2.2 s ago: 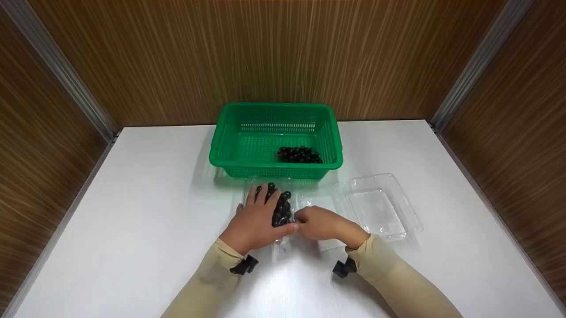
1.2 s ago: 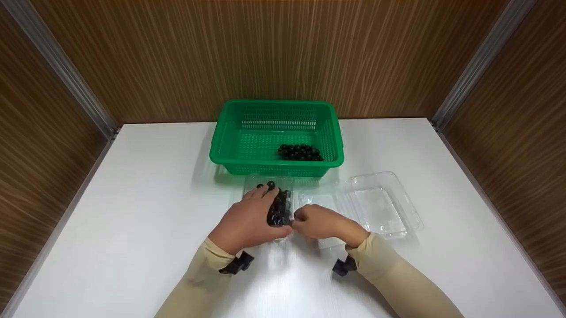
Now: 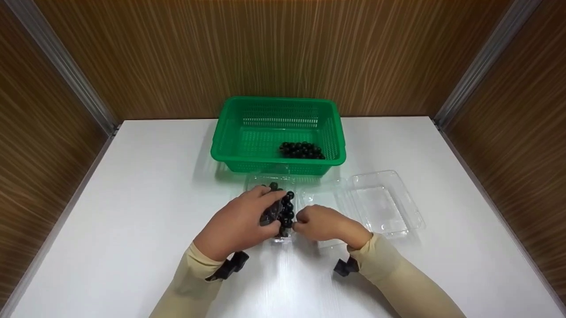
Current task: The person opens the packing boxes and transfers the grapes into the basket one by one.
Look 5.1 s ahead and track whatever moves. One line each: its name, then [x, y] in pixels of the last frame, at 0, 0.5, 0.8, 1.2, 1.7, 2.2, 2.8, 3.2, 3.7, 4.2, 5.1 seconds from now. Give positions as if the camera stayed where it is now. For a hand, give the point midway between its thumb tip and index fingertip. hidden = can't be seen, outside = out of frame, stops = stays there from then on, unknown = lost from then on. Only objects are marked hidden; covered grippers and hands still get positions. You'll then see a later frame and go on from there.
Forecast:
clear plastic clamshell box: [268, 206] [266, 205] [265, 205] [262, 205] [257, 205] [252, 205] stops
left hand: [287, 204] [278, 202] [273, 200] [259, 197] [233, 192] [225, 194] [218, 197] [215, 201] [213, 196] [248, 191] [257, 201]
right hand: [306, 225] [306, 225] [307, 225] [307, 225] [307, 224] [306, 224] [307, 223] [310, 222] [310, 222] [308, 220] [294, 214]

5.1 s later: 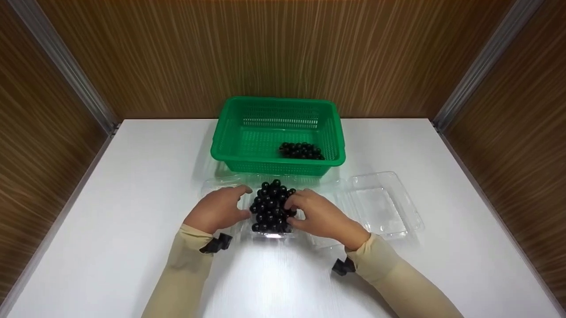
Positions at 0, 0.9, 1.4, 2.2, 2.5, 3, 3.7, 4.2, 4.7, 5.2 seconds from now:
left hand: [256, 201] [261, 208] [260, 211] [260, 207] [259, 209] stops

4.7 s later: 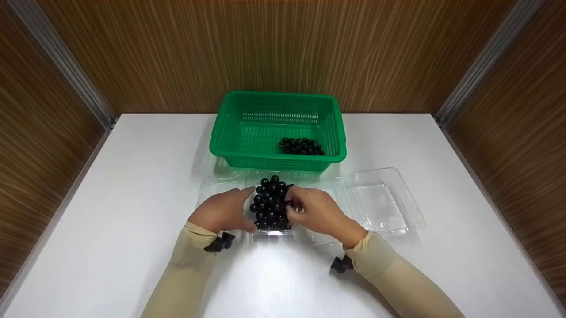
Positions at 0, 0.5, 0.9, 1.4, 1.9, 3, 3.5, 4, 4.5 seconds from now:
right hand: [294, 203] [291, 201] [291, 199] [291, 194] [294, 189] [294, 186] stops

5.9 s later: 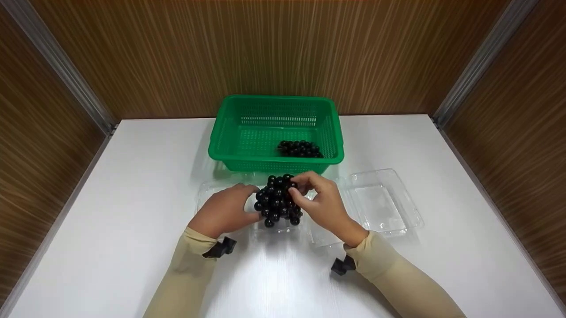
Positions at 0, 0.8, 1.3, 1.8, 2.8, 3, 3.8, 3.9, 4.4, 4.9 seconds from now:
bunch of dark grapes: [279, 201] [279, 200] [280, 201] [281, 201] [285, 197] [286, 197] [289, 196] stops
left hand: [269, 202] [269, 200] [270, 200] [268, 199] [272, 185] [274, 184] [274, 183] [274, 183] [274, 181] [274, 178]
right hand: [295, 183] [296, 184] [296, 184] [296, 184] [300, 181] [301, 180] [304, 178] stops

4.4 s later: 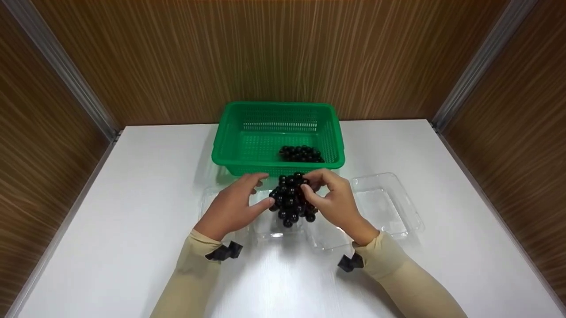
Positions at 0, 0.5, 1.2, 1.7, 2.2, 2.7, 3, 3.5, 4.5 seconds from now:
bunch of dark grapes: [293, 199] [295, 199] [296, 199] [297, 199] [297, 200] [298, 199] [297, 198] [297, 195] [295, 187]
left hand: [276, 185] [277, 182] [278, 181] [279, 181] [281, 180] [283, 181] [283, 181] [284, 179] [283, 173]
right hand: [308, 180] [310, 180] [311, 180] [311, 180] [311, 179] [312, 179] [311, 179] [312, 175] [308, 165]

